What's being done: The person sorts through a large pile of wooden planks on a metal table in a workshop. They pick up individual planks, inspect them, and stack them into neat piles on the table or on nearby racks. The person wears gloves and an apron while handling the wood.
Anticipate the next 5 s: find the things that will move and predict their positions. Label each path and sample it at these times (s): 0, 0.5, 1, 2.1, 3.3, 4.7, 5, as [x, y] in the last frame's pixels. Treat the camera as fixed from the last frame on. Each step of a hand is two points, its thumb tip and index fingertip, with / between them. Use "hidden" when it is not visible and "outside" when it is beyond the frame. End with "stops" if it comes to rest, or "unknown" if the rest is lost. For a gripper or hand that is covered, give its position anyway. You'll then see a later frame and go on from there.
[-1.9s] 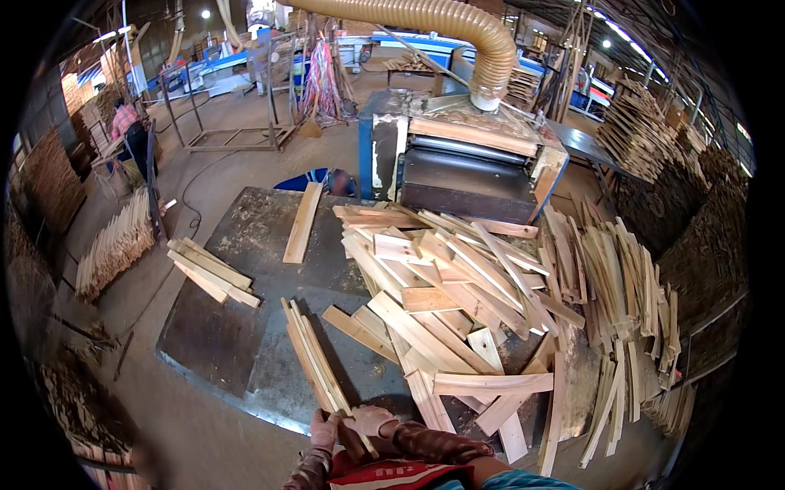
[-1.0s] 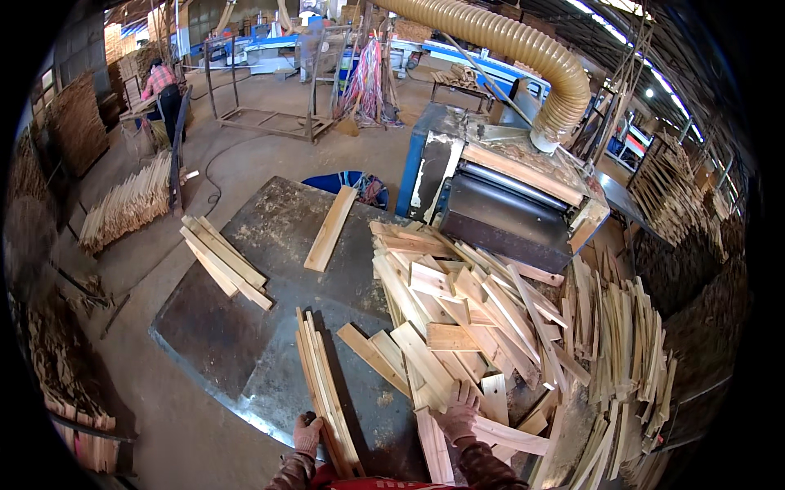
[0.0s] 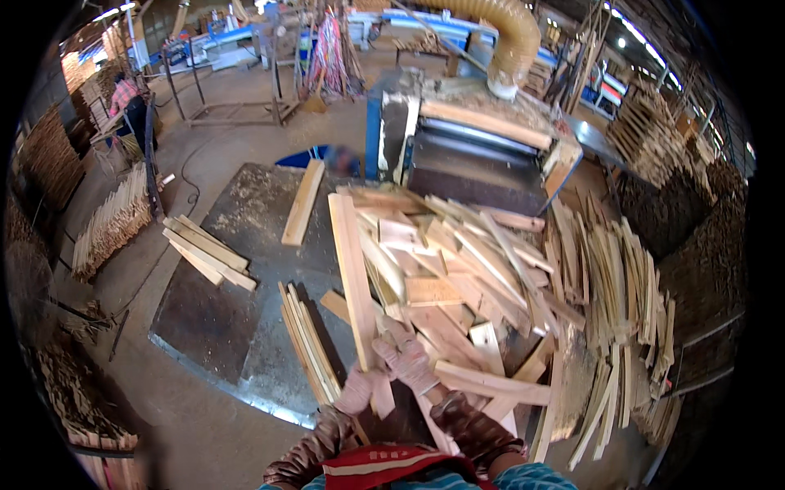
long pale plank: [355, 282] [344, 351] [293, 354] [359, 362] [238, 338] [274, 351] [274, 351]
long pale plank: [434, 423] [434, 423] [426, 392] [387, 350] [248, 339] [266, 354] [266, 354]
pinkish wooden plank: [493, 385] [493, 385] [493, 385] [490, 385] [405, 372] stops
wide wood-grain plank: [448, 339] [448, 339] [448, 339] [448, 339] [426, 340] [388, 333] [458, 349]
white plank with a dark knot: [488, 355] [488, 355] [488, 355] [488, 355] [488, 355] [428, 313] [460, 350]
left hand: [388, 366]/[385, 350] [321, 358]/[356, 361] [298, 380]/[307, 380] [352, 356]/[369, 355] [247, 352]/[235, 345] [372, 336]/[387, 330] [453, 379]/[452, 372]
right hand: [374, 347]/[388, 319] [443, 393]/[456, 371] [425, 425]/[440, 400] [481, 394]/[492, 373] [449, 394]/[466, 369] [431, 359]/[451, 325] [451, 395]/[484, 360]

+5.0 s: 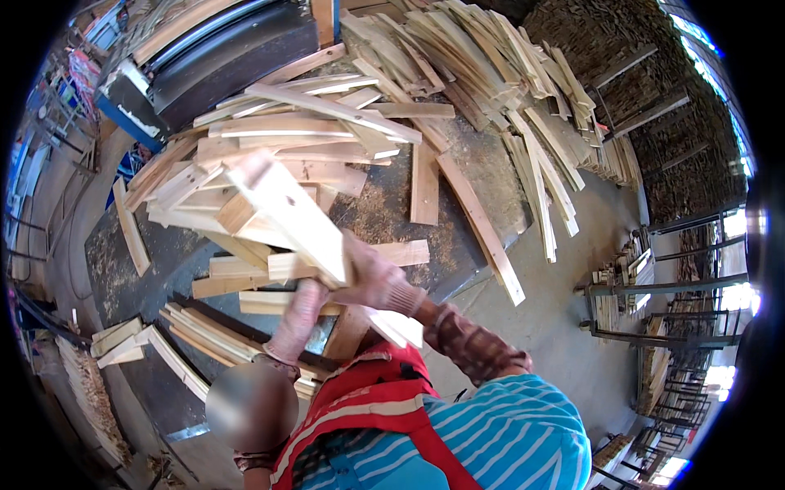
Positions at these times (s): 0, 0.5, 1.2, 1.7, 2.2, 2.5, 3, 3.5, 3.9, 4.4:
pinkish wooden plank: [272, 303] [272, 303] [272, 303] [272, 303] [272, 303] [272, 303] [300, 307] [274, 321] [268, 347] [248, 331]
wide wood-grain plank: [300, 245] [451, 302] [454, 248] [419, 201] hidden hidden hidden hidden hidden hidden
white plank with a dark knot: [313, 239] [465, 303] [467, 250] [432, 221] hidden hidden hidden hidden hidden hidden
tan wooden plank: [424, 184] [424, 184] [411, 166] [358, 233] [423, 235] [444, 235] stops
short wide plank: [347, 334] [347, 334] [347, 334] [347, 334] [366, 298] [370, 303] [244, 344] [227, 391] [221, 382] [408, 243]
light wooden plank: [390, 256] [390, 256] [390, 256] [390, 256] [390, 256] [390, 256] [288, 280] [283, 291] [283, 291] [312, 264]
left hand: [316, 282]/[325, 264] [405, 245]/[386, 217] [393, 228]/[384, 186] [350, 305]/[353, 281] [368, 319]/[347, 306] [363, 325]/[347, 315] [259, 358]/[258, 355] [242, 389]/[240, 371] [246, 381]/[244, 363] [330, 270]/[302, 259]
right hand: [335, 294]/[346, 229] [450, 305]/[470, 283] [462, 278]/[477, 254] [412, 248]/[435, 217] [412, 272]/[425, 237] [436, 271]/[439, 238] [370, 289]/[358, 255] [334, 332]/[319, 302] [283, 351]/[284, 344] [409, 259]/[423, 231]

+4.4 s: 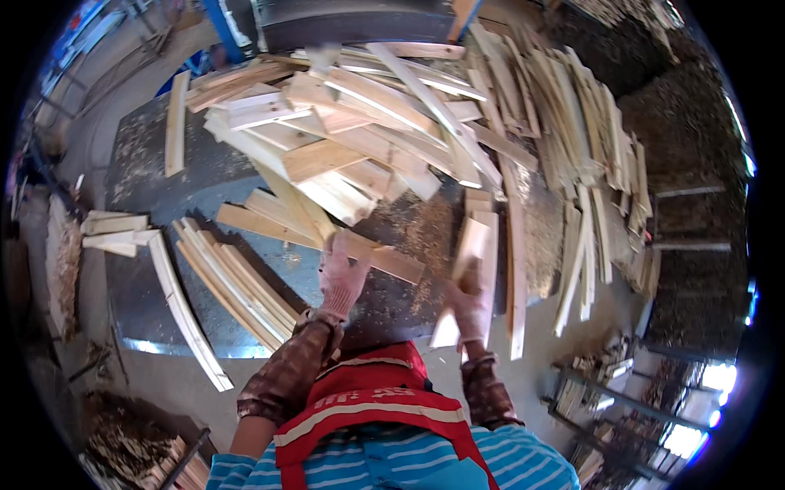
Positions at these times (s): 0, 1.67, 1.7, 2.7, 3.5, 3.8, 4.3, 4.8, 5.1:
short wide plank: [464, 272] [471, 300] stops
light wooden plank: [374, 254] [236, 291] [233, 291] [215, 266] [251, 305] hidden hidden hidden hidden
narrow brown plank: [270, 227] [345, 244] [349, 244] [298, 269] [308, 260] [284, 271] [331, 249] stops
pale wooden plank: [282, 213] [241, 269] [240, 270] hidden hidden hidden hidden hidden hidden
wide smooth plank: hidden hidden hidden hidden [311, 189] [311, 189] [284, 182] [268, 231] [269, 243]
left hand: [373, 259]/[350, 236] [283, 320]/[298, 304] [281, 321]/[296, 306] [273, 339]/[274, 322] [262, 322]/[238, 311] [288, 287]/[293, 272] [313, 251]/[291, 246] [295, 263]/[310, 251] [305, 281]/[315, 272]
right hand: [449, 283]/[472, 262] [392, 297]/[387, 287] [399, 298]/[395, 288] [302, 294]/[291, 290] [320, 278]/[306, 284] [303, 286]/[305, 268] [343, 222]/[341, 184] [365, 189]/[384, 164] [360, 188]/[383, 167]

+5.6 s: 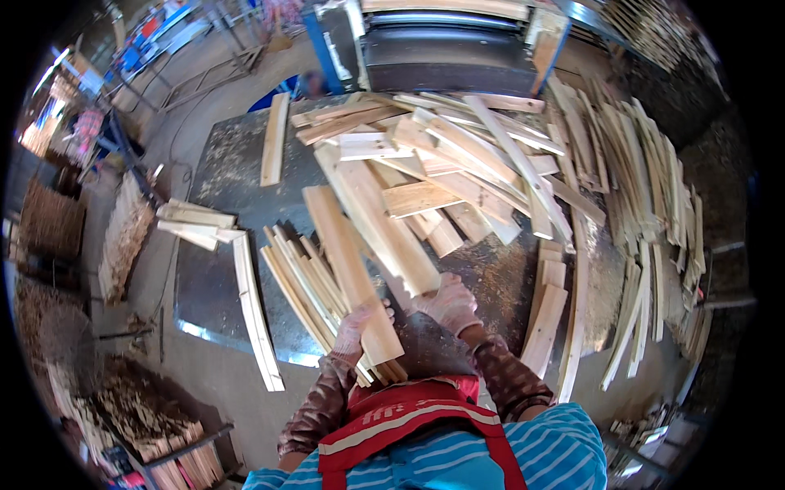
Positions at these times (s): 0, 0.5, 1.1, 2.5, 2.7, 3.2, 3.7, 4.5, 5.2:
wide smooth plank: [352, 274] [347, 266] [418, 235] [602, 268] [614, 272] [652, 274] [694, 261] hidden hidden
wide knotty plank: [386, 223] [444, 295] [538, 333] [548, 320] stops
wide pale plank: [356, 214] [356, 214] [356, 214] [349, 238] [356, 237] [366, 230] [376, 244] [389, 276] [364, 285]
left hand: [371, 308]/[384, 302] [365, 311]/[371, 300] [422, 293]/[409, 274] [384, 264]/[369, 273] [383, 259]/[375, 266] [397, 244]/[393, 238] [396, 250]/[400, 252] [398, 297]/[404, 292] [384, 324]/[389, 319]
right hand: [417, 303]/[448, 284] [475, 378]/[500, 358] [513, 416]/[536, 413] [568, 325]/[562, 324] [577, 332]/[573, 330] [616, 317]/[607, 314] [669, 299]/[664, 300] [457, 292]/[463, 267] [444, 320]/[455, 300]

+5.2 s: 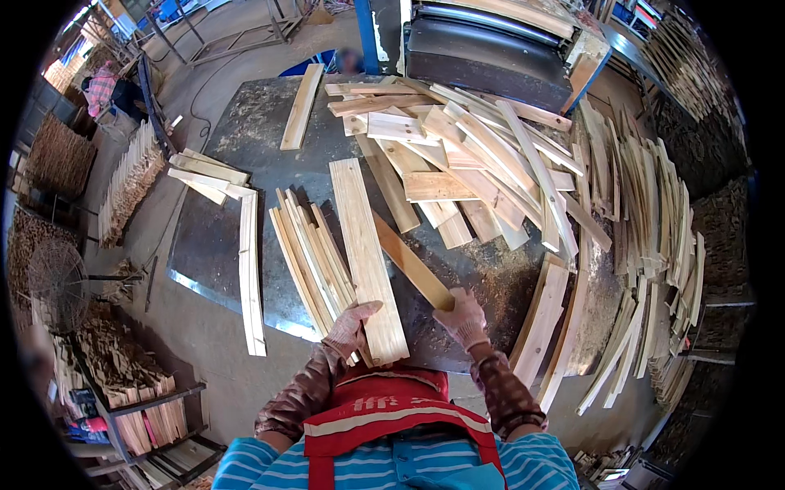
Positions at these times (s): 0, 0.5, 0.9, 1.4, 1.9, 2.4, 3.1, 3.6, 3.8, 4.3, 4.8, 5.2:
wide knotty plank: [541, 322] [541, 322] [541, 322] [521, 341] [521, 341] [535, 338] [528, 347] [535, 348] [539, 347] [546, 345] [556, 333] [556, 333]
wide pale plank: [367, 261] [280, 255] [437, 248] [494, 321] [514, 322] [534, 337] [523, 335] [533, 339] [531, 340] [528, 336] [541, 316] [541, 316]
short tan plank: hidden hidden hidden hidden hidden hidden hidden hidden hidden [561, 223] [561, 223] [542, 223]
left hand: [379, 305]/[385, 301] [291, 315]/[292, 301] [381, 319]/[388, 300] [441, 359]/[447, 347] [477, 350]/[479, 344] [493, 355]/[488, 359] [496, 376]/[488, 365] [508, 365]/[499, 351] [507, 371]/[498, 348] [499, 361]/[499, 337] [475, 328]/[477, 321] [463, 326]/[464, 319]
right hand: [438, 313]/[452, 295] [422, 327]/[438, 315] [446, 319]/[462, 306] [524, 351]/[533, 349] [529, 346]/[520, 342] [542, 344]/[533, 345] [532, 344]/[524, 344] [528, 346]/[525, 342] [537, 346]/[531, 343] [547, 336]/[550, 338] [495, 230]/[495, 230] [499, 210]/[495, 212]

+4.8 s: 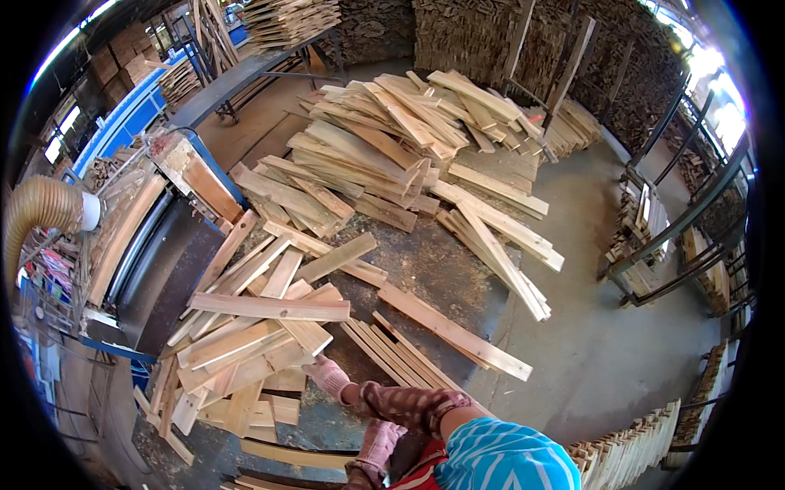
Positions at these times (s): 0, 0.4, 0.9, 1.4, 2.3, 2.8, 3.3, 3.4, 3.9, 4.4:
short tan plank: [300, 328] [308, 325] [229, 431] [223, 455] [415, 404] [432, 373] [423, 360] stops
orange-tan plank: [243, 407] [243, 407] [243, 407] [243, 407] [250, 391] [261, 408] [287, 458] [283, 467] [295, 481] outside
long pinkish plank: [455, 331] [455, 331] [455, 331] [455, 331] [455, 331] [455, 331] [462, 320] [463, 315] [455, 333] [455, 333]
left hand: [393, 413]/[390, 404] [387, 420]/[385, 411] [277, 457]/[291, 439] [282, 466]/[286, 455] [262, 413]/[232, 394] [277, 452]/[245, 429] outside outside outside outside
right hand: [302, 367]/[308, 357] [295, 341]/[299, 339] [296, 450]/[299, 449] [275, 415]/[276, 408] [471, 427]/[461, 392] [455, 369]/[449, 361] [467, 336]/[470, 308] [473, 330]/[474, 302] [347, 397]/[333, 373] [292, 420]/[281, 389]

